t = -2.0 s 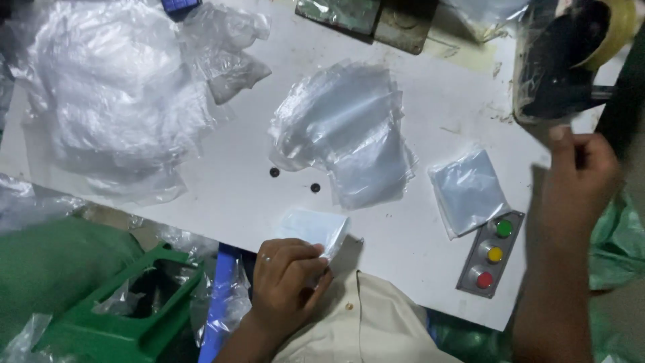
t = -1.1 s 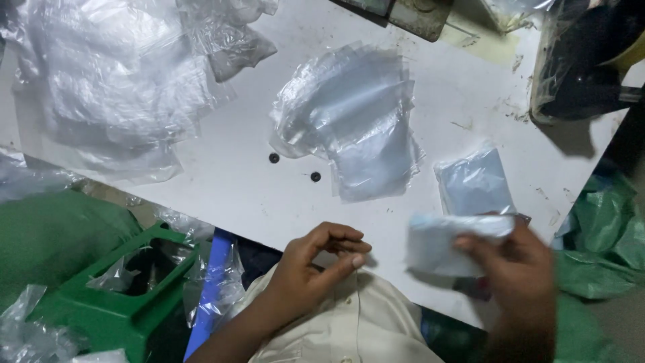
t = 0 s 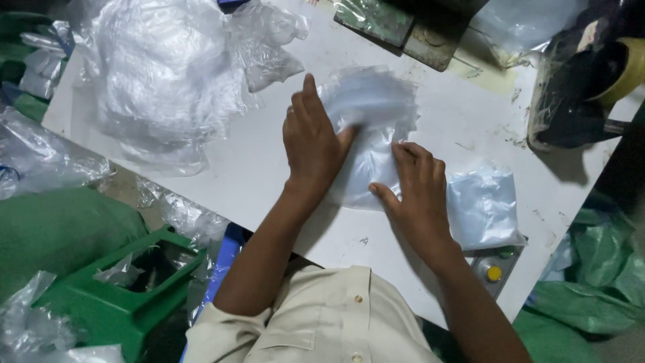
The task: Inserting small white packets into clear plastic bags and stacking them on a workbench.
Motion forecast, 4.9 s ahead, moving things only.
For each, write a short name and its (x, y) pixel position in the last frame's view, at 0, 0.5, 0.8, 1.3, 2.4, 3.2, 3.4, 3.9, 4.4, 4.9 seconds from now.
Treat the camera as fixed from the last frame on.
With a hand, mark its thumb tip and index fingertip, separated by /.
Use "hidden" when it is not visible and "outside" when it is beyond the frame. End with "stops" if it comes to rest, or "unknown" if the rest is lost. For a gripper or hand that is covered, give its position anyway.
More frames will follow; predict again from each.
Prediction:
bunch of small bluish-white bags: (369, 133) (357, 132) (366, 128) (355, 277) (393, 232) (368, 207) (339, 228) (370, 224) (391, 183) (372, 191)
clear plastic wrapper bag: hidden hidden hidden hidden (214, 102) (324, 204) (310, 188) (328, 194) (389, 184) hidden
left hand: (364, 130)/(305, 77) (353, 156)/(292, 134) (356, 150)/(338, 140) (332, 283)/(327, 294) (229, 102)/(220, 104) (322, 193)/(325, 211) (329, 201)/(330, 207) (365, 216)/(357, 219) (370, 215)/(366, 193) (364, 183)/(373, 159)
right hand: (370, 184)/(393, 145) (377, 180)/(405, 140) (377, 185)/(411, 144) (404, 289)/(399, 253) (390, 256)/(399, 219) (366, 228)/(376, 220) (354, 248)/(360, 215) (375, 250)/(370, 229) (424, 206)/(424, 196) (378, 196)/(386, 179)

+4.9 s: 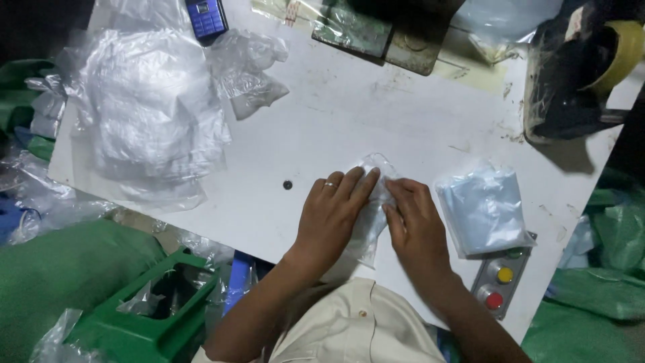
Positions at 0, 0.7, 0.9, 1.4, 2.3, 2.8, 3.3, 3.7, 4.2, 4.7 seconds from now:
wrapped packet of small bags: (484, 210) (484, 210) (484, 210) (484, 210) (484, 210) (484, 210) (483, 236) hidden hidden hidden
bunch of small bluish-white bags: (371, 207) (364, 239) (368, 238) (403, 203) (414, 196) (483, 250) (528, 205) outside outside outside
left hand: (363, 197)/(369, 173) (358, 220)/(348, 215) (354, 219)/(350, 217) (358, 231)/(348, 232) (407, 238)/(405, 242) (428, 228)/(429, 222) (426, 226)/(427, 222) (427, 230)/(427, 228) (424, 248)/(426, 221) (408, 208)/(400, 179)
right hand: (379, 209)/(385, 191) (376, 233)/(373, 217) (375, 229)/(376, 219) (549, 143)/(562, 136) (456, 221)/(455, 234) (460, 242)/(471, 242) (492, 211)/(522, 204) outside (407, 209)/(398, 198) (495, 92)/(505, 67)

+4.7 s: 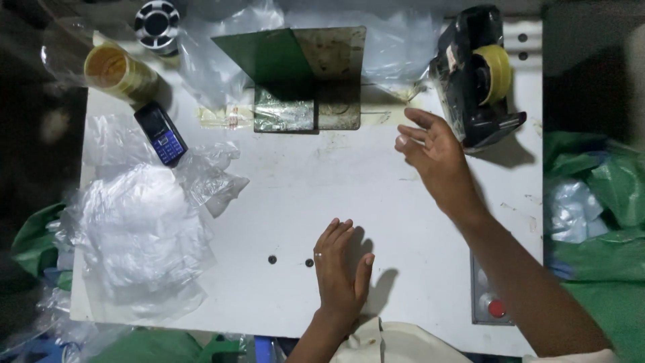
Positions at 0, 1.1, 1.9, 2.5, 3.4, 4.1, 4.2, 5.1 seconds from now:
bunch of small bluish-white bags: (399, 50) (394, 40) (428, 175) (498, 253) (397, 342) (388, 350) (390, 352) (368, 305)
bunch of small bluish-white bags: (214, 66) (217, 53) (328, 209) (320, 223) stops
single small clear bag: hidden hidden hidden (437, 231) (437, 231) (410, 225) (394, 250) hidden
left hand: (367, 254)/(353, 229) (180, 21)/(192, 65) (302, 210)/(293, 183) (433, 244)/(440, 239) outside outside outside (309, 307)/(311, 281)
right hand: (401, 137)/(407, 111) (408, 1)/(426, 27) (439, 206)/(455, 195) (559, 283)/(521, 227) (434, 335)/(429, 301) (431, 234)/(436, 217) (423, 252)/(425, 251) (372, 314)/(364, 286)

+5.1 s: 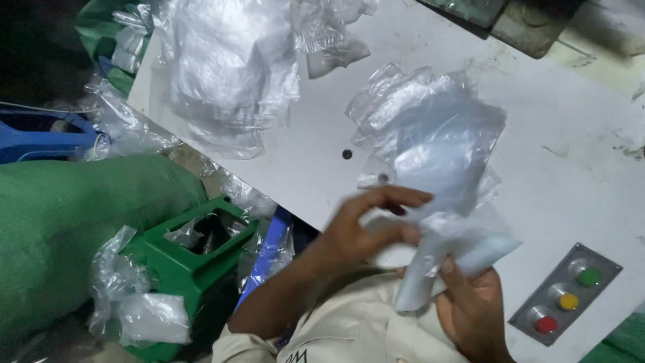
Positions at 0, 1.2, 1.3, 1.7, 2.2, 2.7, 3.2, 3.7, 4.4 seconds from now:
bunch of small bluish-white bags: (451, 252) (457, 251) (455, 252) (462, 256) (451, 269) (467, 250) (431, 270) (413, 231) (453, 239)
clear plastic wrapper bag: hidden (354, 173) (353, 176) (377, 166) (328, 196) (391, 223) (419, 238) (397, 214) (453, 239)
left hand: (402, 220)/(409, 195) (336, 176)/(341, 175) (322, 171)/(328, 174) (367, 147)/(359, 152) (304, 173)/(293, 168) (379, 203)/(369, 200) (411, 240)/(410, 240) (430, 233)/(420, 243) (535, 326)/(525, 311)
right hand: (436, 262)/(435, 232) (447, 259)/(457, 245) (445, 259)/(456, 246) (452, 264)/(463, 250) (442, 276)/(461, 256) (457, 256)/(474, 239) (427, 284)/(444, 267) (423, 275)/(419, 243) (474, 292)/(466, 284)

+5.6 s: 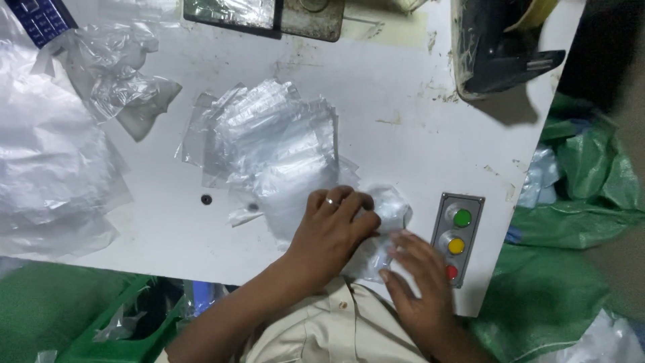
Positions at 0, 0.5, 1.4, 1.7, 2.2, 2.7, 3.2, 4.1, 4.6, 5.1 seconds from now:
bunch of small bluish-white bags: (381, 227) (369, 232) (370, 254) (376, 265) (392, 193) (390, 186) (428, 238) (436, 189) stops
bunch of small bluish-white bags: (277, 151) (277, 151) (277, 151) (277, 151) (277, 151) (277, 151) (277, 151) (278, 171) (315, 279) (309, 230)
left hand: (366, 223)/(368, 220) (356, 219)/(349, 214) (355, 217)/(350, 216) (371, 241)/(366, 236) (400, 239)/(395, 242) (405, 231)/(404, 236) (422, 227)/(409, 220) (246, 169)/(224, 174) (283, 308)/(257, 328) (284, 268)/(276, 230)
right hand: (376, 273)/(384, 246) (371, 255)/(392, 224) (381, 237)/(380, 225) (389, 243)/(391, 234) (541, 32)/(544, 59) (479, 177)/(474, 199) (441, 225)/(446, 198) (281, 193)/(313, 147) (346, 286)/(341, 260) (314, 260)/(323, 236)

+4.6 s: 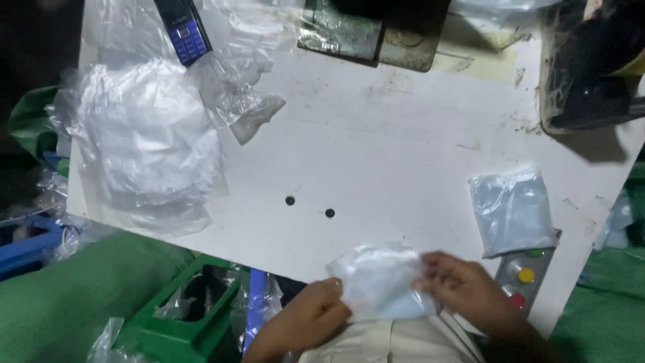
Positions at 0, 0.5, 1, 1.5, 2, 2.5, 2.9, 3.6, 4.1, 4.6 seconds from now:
bunch of small bluish-white bags: (381, 280) (383, 234) (416, 225) (390, 240) (367, 238) (383, 223) (365, 207) (404, 188) (389, 184) (389, 243)
clear plastic wrapper bag: hidden hidden (176, 148) (266, 179) (319, 212) (376, 195) (362, 201) (405, 188) hidden hidden
left hand: (357, 302)/(332, 316) (372, 262)/(360, 228) (203, 161)/(193, 166) (301, 204)/(295, 199) (344, 209)/(347, 218) (410, 264)/(403, 256) (407, 238)/(401, 237) (410, 222)/(403, 182) (378, 191)/(380, 174) (387, 226)/(380, 218)
right hand: (412, 291)/(406, 266) (389, 261)/(397, 240) (397, 255)/(412, 219) (385, 260)/(388, 238) (385, 262)/(379, 231) (405, 256)/(402, 231) (396, 266)/(390, 240) (411, 210)/(425, 193) (373, 264)/(382, 226) (395, 250)/(399, 227)

